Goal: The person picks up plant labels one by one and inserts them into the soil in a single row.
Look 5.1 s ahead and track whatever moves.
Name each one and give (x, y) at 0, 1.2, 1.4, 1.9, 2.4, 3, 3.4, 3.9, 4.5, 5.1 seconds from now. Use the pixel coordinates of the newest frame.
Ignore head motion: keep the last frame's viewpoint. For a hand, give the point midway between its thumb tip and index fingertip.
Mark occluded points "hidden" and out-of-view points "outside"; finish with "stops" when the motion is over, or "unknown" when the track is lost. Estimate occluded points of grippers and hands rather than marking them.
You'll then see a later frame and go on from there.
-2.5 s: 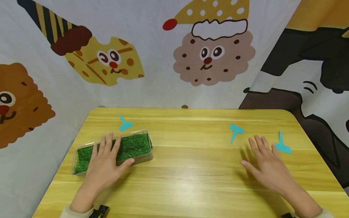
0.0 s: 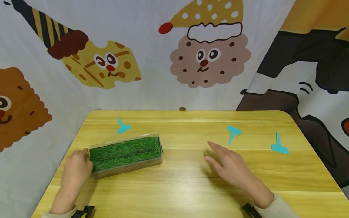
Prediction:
clear rectangular tray of artificial grass: (125, 156) (145, 156) (149, 156) (158, 157) (166, 159) (173, 160) (179, 161) (185, 163) (192, 167) (197, 172)
left hand: (86, 155) (108, 149) (112, 149) (122, 149) (131, 149) (139, 153) (145, 157) (150, 159) (156, 165) (160, 172)
right hand: (208, 150) (194, 150) (192, 152) (194, 154) (202, 159) (211, 161) (217, 163) (223, 165) (230, 171) (237, 177)

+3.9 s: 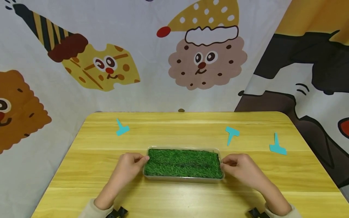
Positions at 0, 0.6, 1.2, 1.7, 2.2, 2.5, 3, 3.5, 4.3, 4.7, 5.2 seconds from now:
clear rectangular tray of artificial grass: (184, 165) (190, 168) (195, 173) (199, 174) stops
left hand: (149, 161) (155, 167) (159, 174) (161, 176) (162, 174) (157, 173) (148, 145) (134, 131) (129, 128) (125, 129) (124, 131)
right hand: (221, 166) (229, 172) (235, 178) (239, 178) stops

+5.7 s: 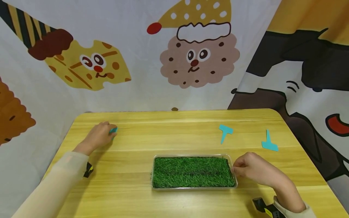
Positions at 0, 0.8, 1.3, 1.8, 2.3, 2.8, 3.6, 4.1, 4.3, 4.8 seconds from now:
teal T-shaped plant label: (112, 130) (112, 146) (112, 145) (113, 144) (115, 144) (115, 134) (120, 131) (125, 136) (126, 137) (145, 143)
left hand: (117, 132) (113, 138) (113, 141) (113, 143) (115, 140) (113, 128) (117, 129) (122, 134) (123, 134) (141, 140)

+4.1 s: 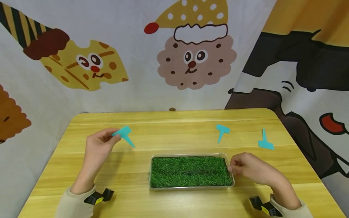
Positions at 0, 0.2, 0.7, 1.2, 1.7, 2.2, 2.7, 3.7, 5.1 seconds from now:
teal T-shaped plant label: (124, 135) (125, 136) (144, 140) (157, 154) (162, 162) (163, 166) (164, 168) stops
left hand: (120, 134) (121, 134) (140, 139) (153, 153) (158, 162) (161, 165) (162, 169) (164, 173) (149, 173)

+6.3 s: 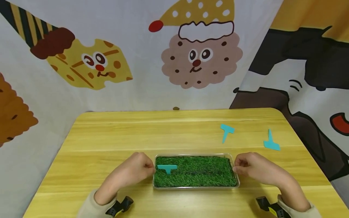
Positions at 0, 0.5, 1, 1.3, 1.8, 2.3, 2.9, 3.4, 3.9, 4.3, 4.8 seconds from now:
teal T-shaped plant label: (227, 131) (227, 131) (227, 131) (227, 131) (227, 131) (227, 130) (228, 130) (228, 130) (231, 131) (229, 127) (229, 121)
right hand: (235, 171) (234, 146) (230, 124) (226, 121) (223, 128) (226, 130) (228, 131) (230, 129) (233, 127) (235, 124) (236, 119)

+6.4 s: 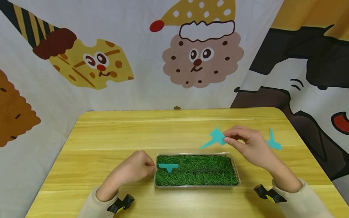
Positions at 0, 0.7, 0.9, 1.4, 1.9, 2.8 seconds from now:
teal T-shaped plant label: (215, 139) (205, 157) (203, 159) (202, 161) (201, 163) (198, 166)
right hand: (225, 140) (215, 156) (213, 159) (210, 161) (209, 162) (203, 165)

